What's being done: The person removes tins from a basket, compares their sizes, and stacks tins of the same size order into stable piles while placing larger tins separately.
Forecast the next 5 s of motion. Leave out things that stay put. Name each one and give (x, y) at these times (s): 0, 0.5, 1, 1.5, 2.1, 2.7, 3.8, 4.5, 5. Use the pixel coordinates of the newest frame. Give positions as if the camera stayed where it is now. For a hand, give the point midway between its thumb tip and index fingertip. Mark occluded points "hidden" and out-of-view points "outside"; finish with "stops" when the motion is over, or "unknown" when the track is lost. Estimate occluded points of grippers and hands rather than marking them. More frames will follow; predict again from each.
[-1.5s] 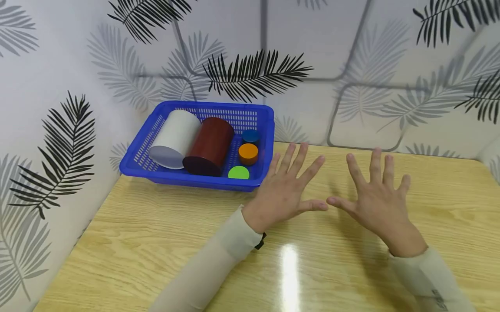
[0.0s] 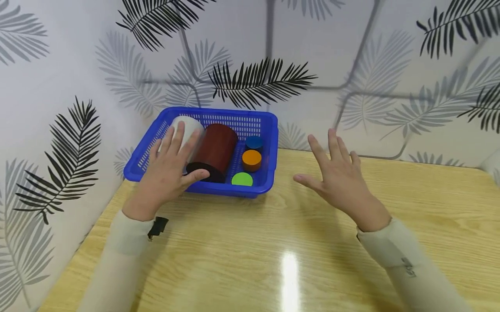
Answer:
small orange tin: (252, 159) (252, 159) (252, 159) (252, 159) (242, 152) (255, 137) (310, 144) (314, 154) (313, 157)
left hand: (209, 152) (169, 148) (161, 147) unknown
right hand: (299, 157) (270, 146) (247, 143) (249, 158) (249, 157) (254, 136) (304, 144) (310, 152) (308, 156)

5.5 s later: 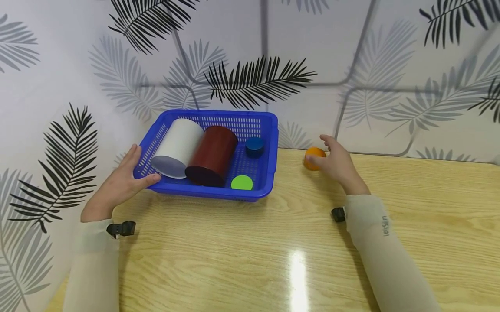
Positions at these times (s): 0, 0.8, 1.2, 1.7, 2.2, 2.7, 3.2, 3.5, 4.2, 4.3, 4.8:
small green tin: (242, 182) (242, 182) (242, 182) (242, 182) (242, 182) (239, 179) (235, 159) (241, 145) (269, 130) (272, 129) (297, 125)
right hand: (309, 146) (281, 144) (253, 155) (239, 165) (237, 172) (240, 175) (235, 158) (239, 144) (266, 130) (270, 129) (291, 126)

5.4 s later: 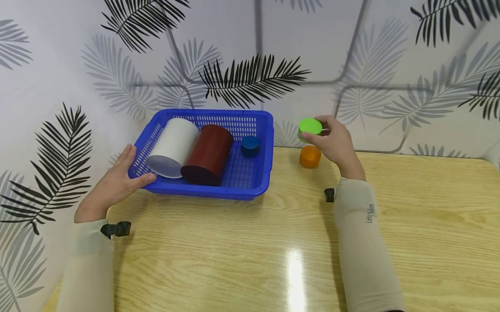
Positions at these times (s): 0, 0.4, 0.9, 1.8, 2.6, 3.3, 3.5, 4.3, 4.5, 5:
small green tin: (310, 129) (313, 140) (313, 146) (305, 150) stops
small blue tin: (250, 146) (250, 146) (250, 146) (250, 146) (250, 146) (244, 152) (243, 152) (245, 135) (247, 131) (260, 124)
right hand: (304, 131) (308, 141) (308, 147) (294, 121) (251, 132) (244, 143) (244, 148) (244, 133) (246, 131) (259, 123)

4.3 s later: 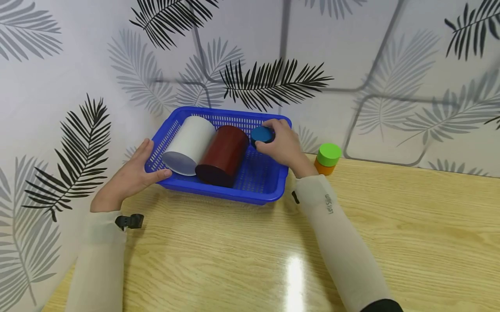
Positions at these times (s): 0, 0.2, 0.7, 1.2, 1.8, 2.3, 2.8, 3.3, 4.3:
small blue tin: (262, 137) (264, 134) (279, 127) (305, 123) (330, 131) (332, 141) stops
right hand: (260, 135) (263, 133) (277, 126) (301, 122) (325, 129) (327, 139) (328, 142) (327, 141) (277, 110)

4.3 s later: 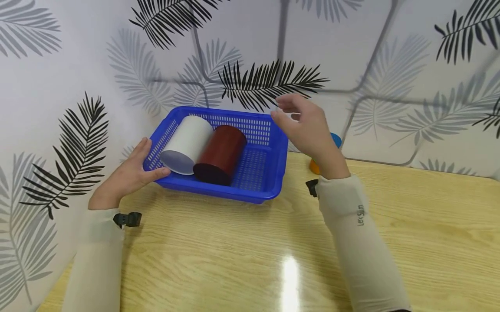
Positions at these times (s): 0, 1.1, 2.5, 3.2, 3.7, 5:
large dark red tin: (220, 154) (218, 155) (233, 157) (232, 150) (229, 114) (347, 131)
right hand: (274, 110) (234, 135) (230, 138) (228, 131) (233, 97) (353, 129)

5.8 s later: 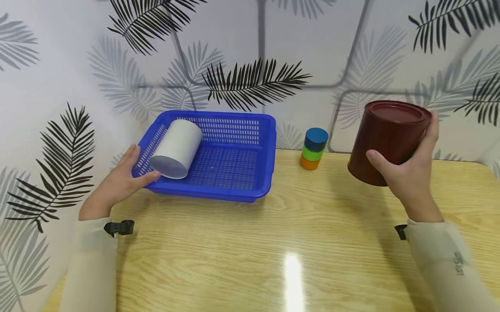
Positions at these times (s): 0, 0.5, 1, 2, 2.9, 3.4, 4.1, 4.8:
large dark red tin: (388, 142) (380, 151) stops
right hand: (391, 133) (377, 141) (381, 146) (395, 131) (259, 107) (210, 108) (194, 132) (189, 131)

